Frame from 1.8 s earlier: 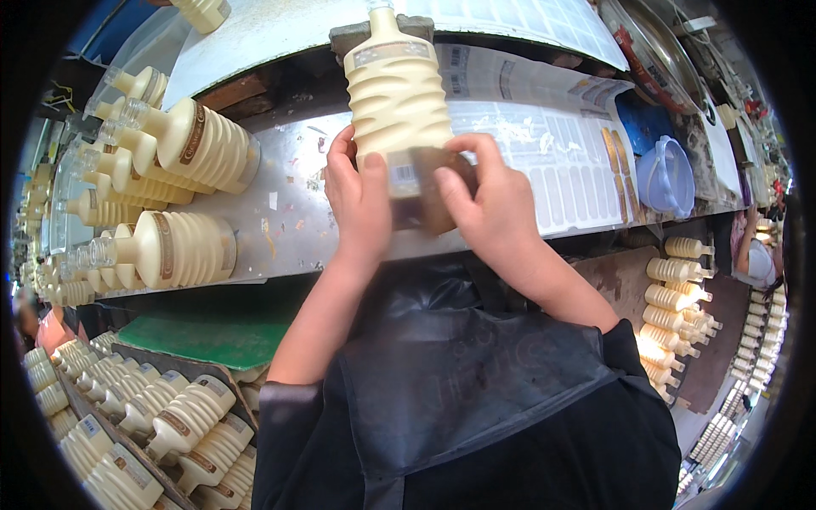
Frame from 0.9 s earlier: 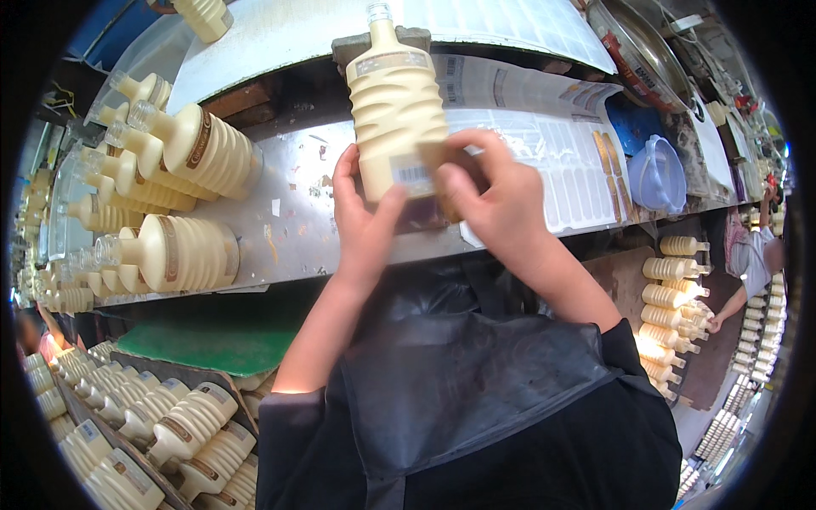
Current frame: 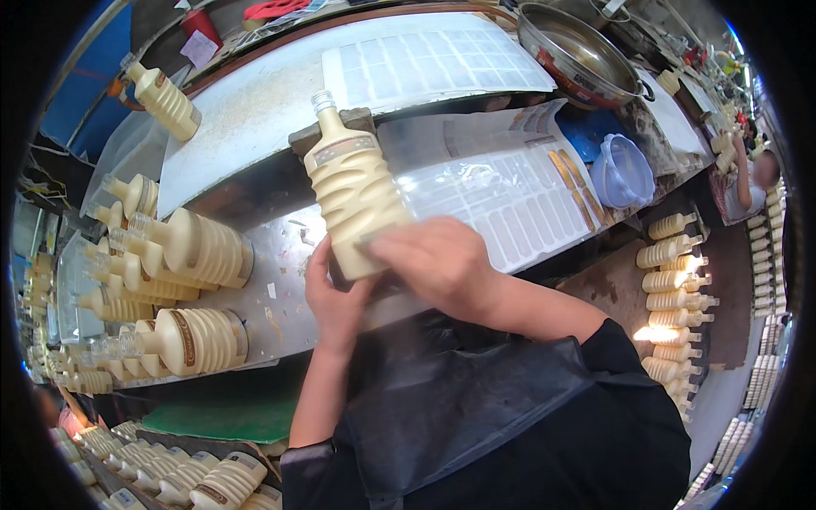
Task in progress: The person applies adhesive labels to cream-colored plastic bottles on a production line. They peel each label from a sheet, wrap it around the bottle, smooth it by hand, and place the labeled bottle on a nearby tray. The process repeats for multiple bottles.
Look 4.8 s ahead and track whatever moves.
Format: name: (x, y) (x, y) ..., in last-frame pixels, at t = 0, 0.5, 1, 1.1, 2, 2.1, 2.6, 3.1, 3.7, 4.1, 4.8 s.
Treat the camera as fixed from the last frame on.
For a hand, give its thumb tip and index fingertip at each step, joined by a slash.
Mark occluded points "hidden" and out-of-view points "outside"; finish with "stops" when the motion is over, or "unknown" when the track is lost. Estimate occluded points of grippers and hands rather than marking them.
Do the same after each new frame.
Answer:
brown flat scraper: (374, 245) (360, 284) (453, 211) (494, 228) (555, 234) (546, 243) (561, 283) (563, 250) (416, 177) (413, 182) (402, 206)
gold label strip: (561, 170) (561, 170) (561, 170) (561, 170) (557, 166) (551, 168) (551, 226) (550, 204) (337, 151) (341, 154) (304, 127)
left hand: (373, 271)/(328, 238) (358, 263)/(319, 240) (363, 261)/(321, 228) (375, 259)/(334, 222) (370, 265)/(334, 228) (367, 264)/(336, 227) (372, 263)/(343, 224) (351, 223)/(305, 193) (308, 154)/(316, 155) (315, 158)/(317, 160) (317, 124)/(314, 124)
right hand: (399, 273)/(383, 259) (378, 284)/(363, 267) (455, 192)/(443, 188) (485, 190)/(480, 196) (566, 195)/(565, 187) (555, 205)/(554, 192) (559, 244)/(562, 260) (552, 208)/(554, 215) (365, 137)/(372, 142) (368, 139)/(375, 147) (347, 160)/(342, 151)

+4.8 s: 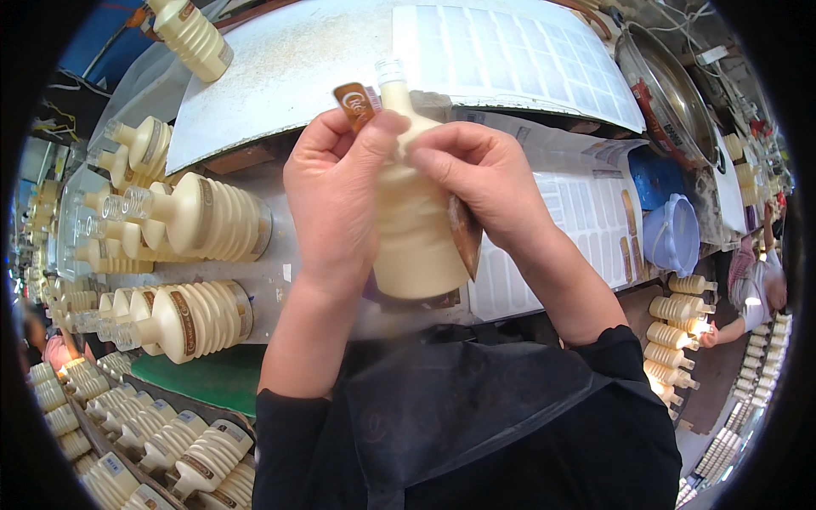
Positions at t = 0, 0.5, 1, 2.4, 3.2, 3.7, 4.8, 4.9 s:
brown flat scraper: (465, 236) (483, 226) (472, 218) (470, 219) (470, 220) (483, 214) (477, 214) (476, 215)
gold label strip: (370, 117) (393, 131) (403, 143) (410, 141) (422, 136) (420, 140) (396, 150) (395, 151)
left hand: (387, 113)/(381, 109) (365, 129)/(369, 129) (375, 148)/(368, 162) (396, 136)/(379, 131) (402, 140)/(378, 132) (341, 133)/(370, 130) (350, 143)/(377, 136) (362, 146)/(383, 134)
right hand: (412, 162)/(405, 144) (438, 136)/(430, 146) (442, 140)/(450, 152) (433, 133)/(426, 129) (431, 134)/(422, 125) (448, 120)/(422, 127) (443, 135)/(434, 124) (443, 139)/(438, 125)

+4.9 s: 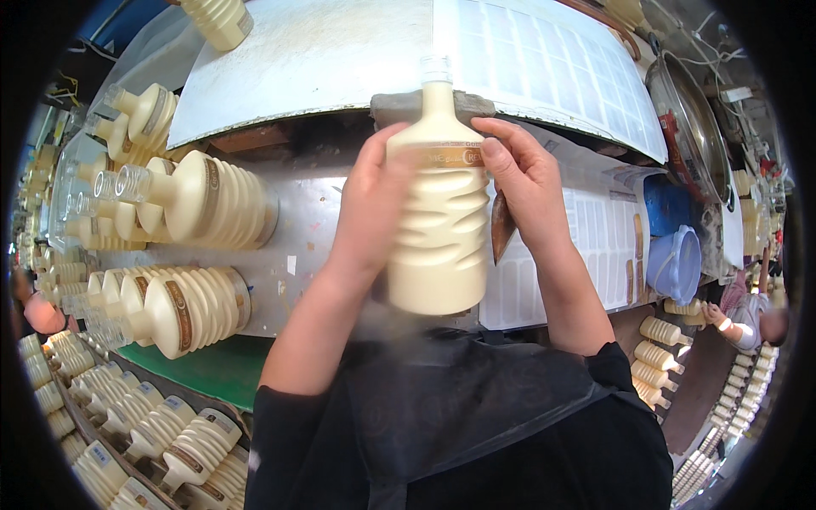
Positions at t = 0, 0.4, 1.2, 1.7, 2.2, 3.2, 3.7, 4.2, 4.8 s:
brown flat scraper: (501, 227) (501, 227) (512, 228) (511, 225) (502, 235) (510, 246) (492, 241) (504, 236) (500, 237)
gold label strip: (440, 157) (443, 154) (462, 153) (454, 154) (441, 157) (435, 159) (434, 158) (441, 158) (441, 158)
left hand: (394, 141)/(414, 129) (389, 145)/(413, 129) (463, 192)/(423, 147) (411, 135)/(432, 144) (403, 138)/(431, 145) (407, 142)/(407, 128) (417, 141)/(409, 126) (430, 143)/(410, 128) (437, 144)/(408, 128)
right hand: (479, 145)/(472, 127) (461, 151)/(469, 136) (478, 149)/(482, 133) (494, 138)/(469, 139) (477, 142)/(462, 135) (490, 162)/(461, 128) (466, 147)/(457, 135) (481, 138)/(459, 129) unknown

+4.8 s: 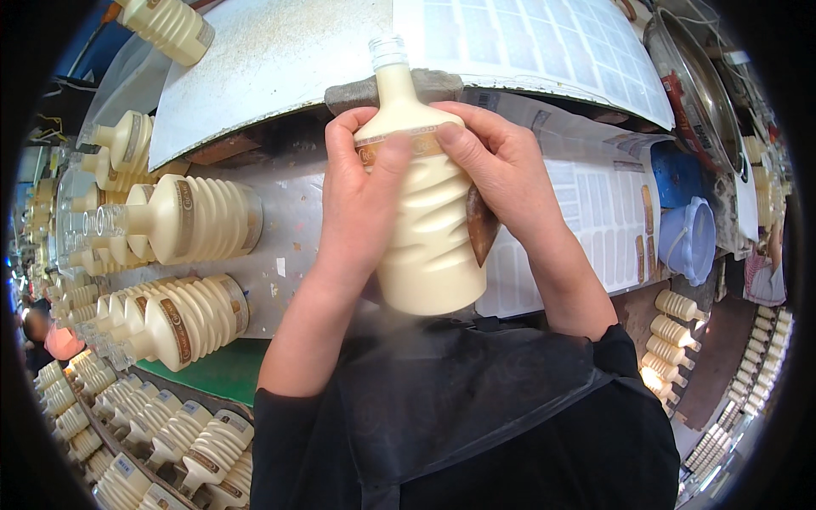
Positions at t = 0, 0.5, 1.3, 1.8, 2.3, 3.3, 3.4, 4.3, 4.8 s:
brown flat scraper: (485, 225) (481, 226) (483, 223) (477, 226) (493, 223) (490, 218) (490, 218) (486, 219) (457, 146)

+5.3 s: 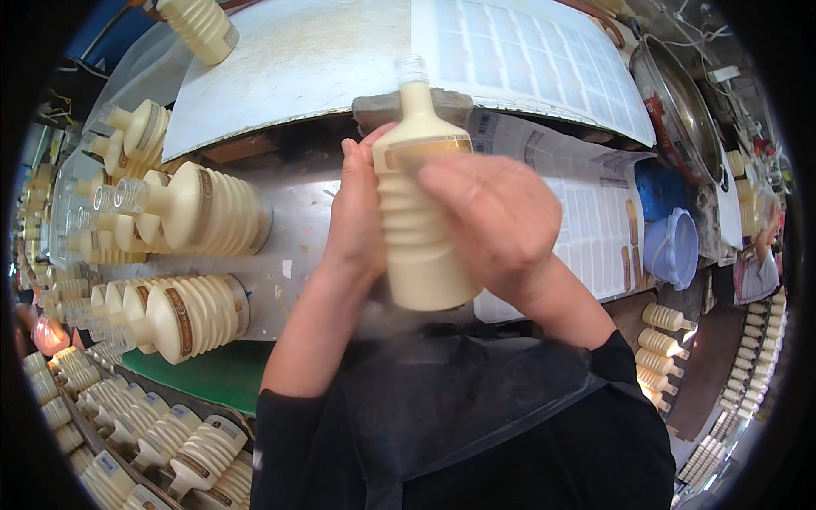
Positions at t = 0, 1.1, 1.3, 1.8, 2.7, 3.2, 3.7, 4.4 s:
cream ribbed bottle: (426, 210) (438, 200) (438, 202) (446, 189) (440, 201) (437, 209) (434, 209) (428, 206)
brown flat scraper: (421, 166) (495, 140) (480, 155) (463, 159) (435, 189) (450, 160) (414, 185) (484, 247)
gold label strip: (427, 150) (433, 144) (431, 140) (443, 130) (443, 146) (437, 152) stops
left hand: (341, 137)/(402, 125) (399, 137)/(413, 127) (399, 132)/(416, 126) (414, 138)/(414, 118) (442, 198)/(388, 137) (452, 203)/(400, 145) (450, 205)/(396, 142) (394, 134)/(401, 140)
right hand: (447, 195)/(433, 175) (501, 133)/(509, 105) (474, 155)/(470, 136) (462, 162)/(456, 142) (450, 189)/(435, 164) (455, 186)/(440, 167) (450, 204)/(430, 185) (443, 185)/(473, 138)

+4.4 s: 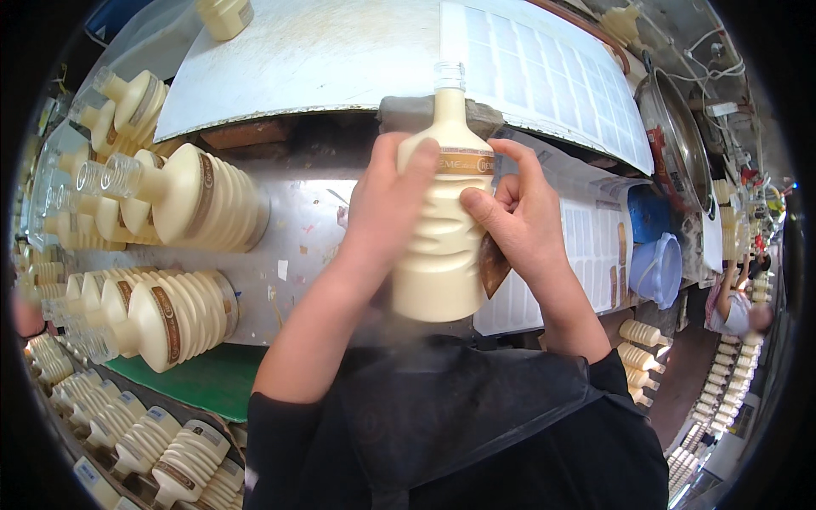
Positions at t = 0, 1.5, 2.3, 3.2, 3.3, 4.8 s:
brown flat scraper: (495, 261) (403, 181) (457, 105) (496, 126) (490, 125) (526, 151)
gold label strip: (456, 163) (455, 165) (422, 161) (434, 163) (435, 162) (421, 158)
left hand: (420, 140)/(419, 146) (377, 160)/(399, 151) (434, 166)/(396, 138) (440, 216)/(406, 163) (449, 220)/(410, 165) (424, 240)/(366, 158)
right hand: (463, 197)/(491, 153) (424, 234)/(402, 202) (470, 123)/(482, 74) (511, 127)/(516, 93) (505, 124)/(510, 89) (542, 167)/(544, 138)

